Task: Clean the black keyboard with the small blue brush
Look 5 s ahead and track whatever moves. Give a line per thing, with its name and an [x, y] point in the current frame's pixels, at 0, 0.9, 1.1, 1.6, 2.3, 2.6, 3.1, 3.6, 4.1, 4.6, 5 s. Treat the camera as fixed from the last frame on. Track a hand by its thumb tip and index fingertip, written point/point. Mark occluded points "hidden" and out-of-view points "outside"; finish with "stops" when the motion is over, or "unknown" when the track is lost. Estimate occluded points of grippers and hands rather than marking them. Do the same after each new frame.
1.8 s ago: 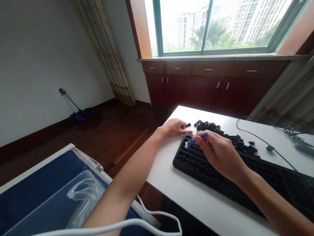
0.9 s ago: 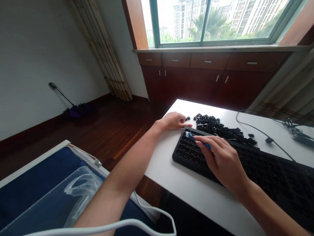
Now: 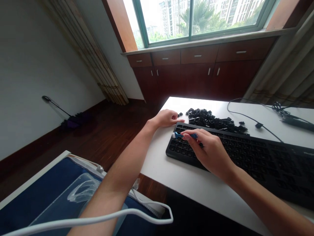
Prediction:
small blue brush: [184, 136] [187, 140] [182, 143] [188, 141] [182, 143] [187, 136] [185, 137] [187, 141] [186, 143] [188, 142] [185, 138]
right hand: [188, 138]/[182, 135] [191, 137]/[187, 142] [185, 142]/[180, 145] [189, 140]/[187, 145] [183, 146]/[180, 146] [190, 139]/[183, 136] [189, 141]/[181, 138] [188, 140]/[184, 141] [186, 144]/[182, 145] [188, 142]/[184, 146] [188, 140]/[183, 138]

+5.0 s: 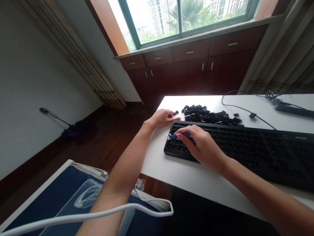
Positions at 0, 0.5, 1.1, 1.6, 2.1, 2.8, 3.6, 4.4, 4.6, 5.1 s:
small blue brush: [178, 135] [177, 140] [180, 136] [178, 137] [172, 140] [181, 138] [174, 138] [182, 143] [178, 139] [180, 138]
right hand: [181, 137]/[176, 135] [179, 142]/[176, 143] [183, 137]/[179, 138] [181, 138]/[175, 138] [177, 145]/[170, 143] [183, 139]/[180, 139] [180, 140]/[173, 140] [182, 142]/[183, 147] [183, 140]/[178, 142] [185, 137]/[181, 140]

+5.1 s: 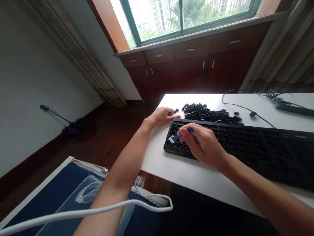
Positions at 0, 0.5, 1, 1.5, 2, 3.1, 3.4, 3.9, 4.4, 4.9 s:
small blue brush: [180, 136] [179, 136] [176, 140] [179, 135] [180, 139] [188, 133] [182, 138] [189, 132] [189, 133] [187, 135]
right hand: [184, 134]/[181, 138] [180, 139]/[176, 138] [179, 136]/[174, 141] [182, 132]/[178, 136] [181, 134]/[179, 142] [189, 124]/[186, 133] [185, 127]/[181, 136] [194, 118]/[188, 130] [189, 124]/[187, 132] [185, 130]/[184, 138]

